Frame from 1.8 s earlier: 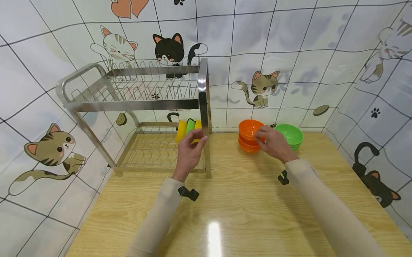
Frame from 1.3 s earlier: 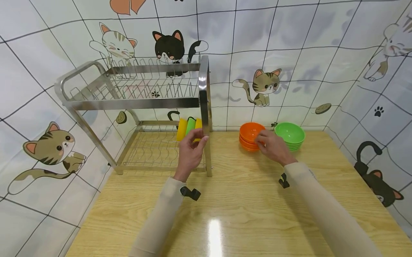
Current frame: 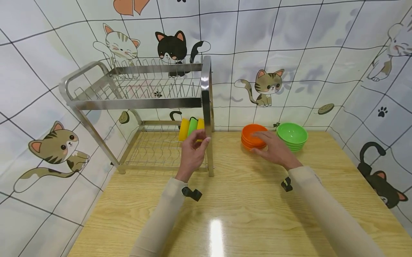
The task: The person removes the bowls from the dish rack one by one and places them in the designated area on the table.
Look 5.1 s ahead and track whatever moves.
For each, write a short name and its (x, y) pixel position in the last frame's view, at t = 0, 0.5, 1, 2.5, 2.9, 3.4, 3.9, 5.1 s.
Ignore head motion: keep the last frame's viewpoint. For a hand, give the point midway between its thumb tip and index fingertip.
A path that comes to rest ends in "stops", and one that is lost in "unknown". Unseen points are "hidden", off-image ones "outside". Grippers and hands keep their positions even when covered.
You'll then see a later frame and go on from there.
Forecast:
left hand: (212, 136) (212, 136) (213, 135) (180, 117) (182, 119) (185, 125) (185, 128) (182, 125)
right hand: (254, 143) (251, 138) (242, 136) (213, 134) stops

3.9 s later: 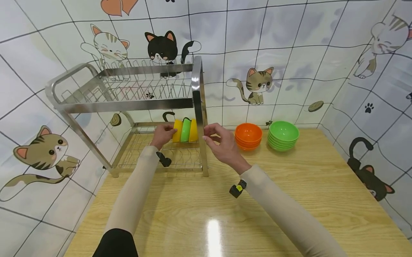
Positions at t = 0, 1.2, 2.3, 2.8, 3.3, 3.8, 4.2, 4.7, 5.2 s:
yellow plastic bowl: (178, 131) (176, 127) (170, 122) (172, 127) (173, 134) (174, 147) (184, 159) (206, 172) (219, 176)
left hand: (178, 129) (175, 125) (168, 122) (171, 131) (173, 142) (175, 160) (184, 173) (202, 188) (212, 191)
right hand: (205, 134) (205, 135) (205, 135) (206, 135) (206, 135) (217, 141) (225, 155) (228, 173) (238, 191)

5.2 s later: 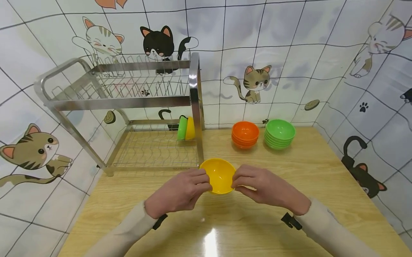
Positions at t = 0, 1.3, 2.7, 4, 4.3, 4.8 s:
yellow plastic bowl: (218, 176) (235, 159) (242, 162) (248, 166) stops
left hand: (210, 191) (197, 141) (201, 135) stops
right hand: (236, 191) (250, 170) (255, 175) (247, 164) (242, 156) (228, 144)

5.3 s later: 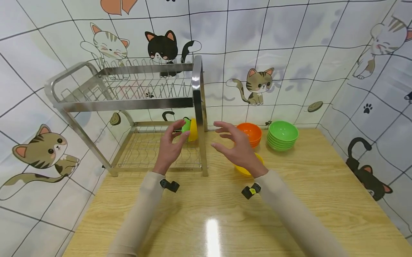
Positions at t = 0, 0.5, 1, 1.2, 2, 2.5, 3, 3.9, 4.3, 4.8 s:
green plastic bowl: (186, 126) (186, 126) (186, 126) (186, 126) (185, 129) (185, 129) (182, 128) (178, 126) (177, 126) (174, 130)
left hand: (189, 127) (177, 121) (177, 119) (180, 120) (186, 129) (184, 128) (180, 126) (177, 126) (176, 129) (174, 137)
right hand: (216, 134) (205, 129) stops

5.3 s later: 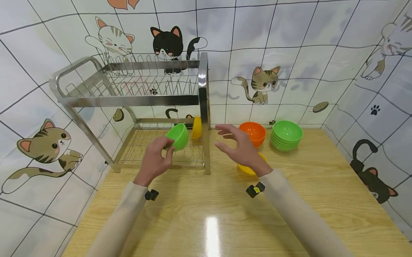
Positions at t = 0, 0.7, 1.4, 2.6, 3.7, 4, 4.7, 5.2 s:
green plastic bowl: (178, 137) (188, 155) (217, 163) (236, 160) (269, 128) (278, 124) (289, 127) (289, 129)
left hand: (177, 146) (185, 168) (208, 179) (224, 169) (207, 130) (209, 132) stops
right hand: (218, 135) (235, 145) (236, 170) (248, 177) (278, 142) (285, 136) (295, 137) (294, 140)

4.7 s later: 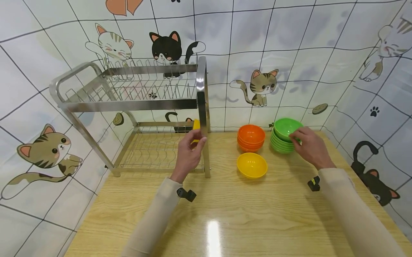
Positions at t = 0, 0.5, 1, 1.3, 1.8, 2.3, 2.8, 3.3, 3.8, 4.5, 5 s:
left hand: (208, 136) (208, 136) (209, 137) (208, 137) (208, 138) (209, 138) (209, 138) (206, 137) (189, 128) (184, 123) (190, 121)
right hand: (294, 139) (294, 142) (292, 142) (289, 142) (285, 139) (273, 137) (253, 138) (230, 140) (215, 140) (209, 138) (209, 138)

